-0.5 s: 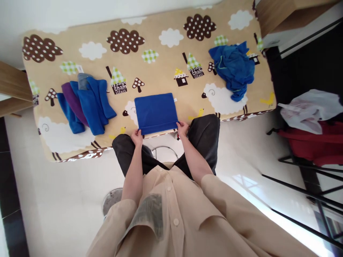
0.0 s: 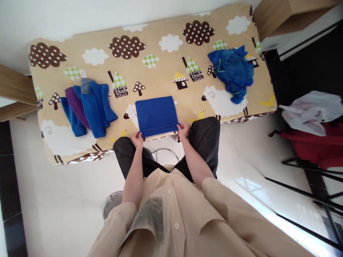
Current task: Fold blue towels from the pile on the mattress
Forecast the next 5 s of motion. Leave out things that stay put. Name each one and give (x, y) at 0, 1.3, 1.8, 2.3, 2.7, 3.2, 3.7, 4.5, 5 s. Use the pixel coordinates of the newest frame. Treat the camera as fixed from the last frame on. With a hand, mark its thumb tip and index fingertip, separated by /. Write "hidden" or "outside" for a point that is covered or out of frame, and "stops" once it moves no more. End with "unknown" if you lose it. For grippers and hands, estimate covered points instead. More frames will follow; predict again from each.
left hand: (140, 133)/(140, 132) (141, 134)/(140, 135) (139, 136)/(140, 134) (144, 139)/(141, 133) (140, 138)/(141, 133) (139, 134)/(140, 136) stops
right hand: (177, 125)/(179, 124) (177, 125)/(180, 127) (178, 127)/(177, 126) (175, 131)/(175, 125) (178, 131)/(176, 126) (178, 126)/(178, 127) stops

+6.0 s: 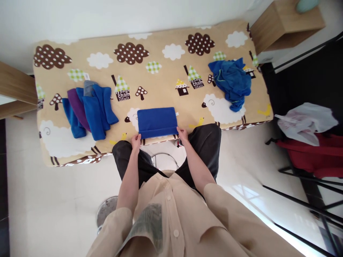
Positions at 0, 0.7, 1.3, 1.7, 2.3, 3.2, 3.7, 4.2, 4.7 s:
folded royal blue towel: (158, 122) (158, 128) (158, 128) (157, 127) (157, 127) (158, 127) (158, 127) (157, 131) (157, 130)
left hand: (140, 134)/(140, 136) (140, 139)/(141, 138) (143, 144)/(141, 136) (141, 142)/(140, 135) (138, 135)/(140, 138) (139, 135)/(139, 135) (139, 136)/(139, 135) (140, 138)/(141, 135) (141, 142)/(141, 135)
right hand: (177, 127)/(179, 131) (178, 133)/(176, 133) (176, 138)/(175, 131) (176, 136)/(175, 130) (177, 129)/(176, 133) (177, 130)/(178, 131) (178, 131)/(178, 131) (177, 133)/(174, 131) (175, 137)/(174, 130)

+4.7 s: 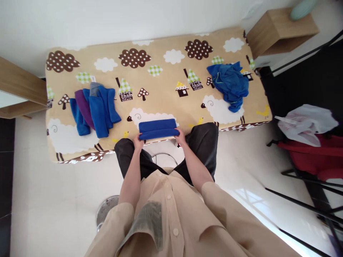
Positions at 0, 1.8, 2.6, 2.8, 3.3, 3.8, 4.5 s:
folded royal blue towel: (158, 129) (159, 131) (160, 131) (160, 131) (149, 128) (124, 119) (118, 120)
left hand: (142, 141)/(142, 134) (141, 135)/(140, 136) (144, 131)/(142, 130) (143, 129)/(142, 129) (133, 128)/(131, 122) (103, 122)/(102, 115) (101, 124)/(90, 111)
right hand: (175, 136)/(174, 129) (176, 127)/(177, 131) (174, 131)/(172, 124) (174, 132)/(171, 127) (155, 138)/(154, 135) (117, 135)/(119, 126) (109, 135)/(115, 122)

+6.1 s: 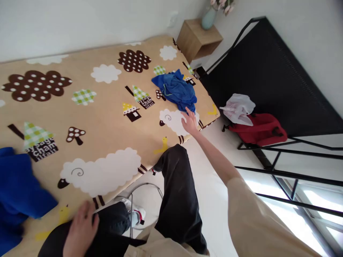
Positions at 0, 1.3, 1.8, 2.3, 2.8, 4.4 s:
long faded blue towel: (180, 89) (260, 123) outside outside outside hidden
left hand: (94, 216)/(96, 204) (127, 247)/(130, 233) outside outside outside unknown
right hand: (183, 118)/(181, 114) (339, 78)/(283, 67) outside outside outside outside

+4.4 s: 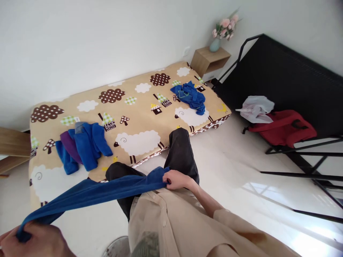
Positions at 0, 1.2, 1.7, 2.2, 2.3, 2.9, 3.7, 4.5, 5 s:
long faded blue towel: (99, 191) (86, 191) (98, 183) (122, 147) (127, 142) (153, 131) (147, 115) (152, 126) (151, 126)
right hand: (168, 186)/(165, 185) (167, 140)/(161, 141) (173, 137)/(169, 137) (187, 107)/(185, 107) (194, 104)/(191, 104) (201, 103)/(197, 103) (186, 110)/(183, 111) (191, 126)/(189, 127) (180, 124)/(180, 121)

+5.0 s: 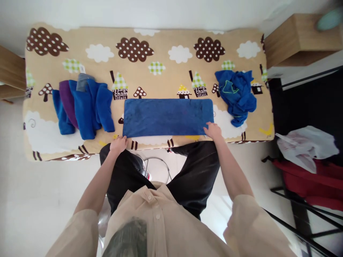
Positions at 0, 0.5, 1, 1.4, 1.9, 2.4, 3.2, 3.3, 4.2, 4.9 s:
long faded blue towel: (168, 117) (167, 108) stops
left hand: (127, 140)/(126, 140) (129, 138)/(128, 137) (143, 129)/(143, 129) (139, 104)/(135, 97) (151, 131)/(153, 124) stops
right hand: (204, 127)/(206, 124) (159, 128)/(163, 120) (161, 131)/(165, 122) (161, 129)/(165, 122) (161, 128)/(165, 121) (161, 128)/(165, 121) (189, 118)/(195, 114) (174, 115)/(178, 109) (194, 112)/(197, 106) (214, 132)/(221, 132)

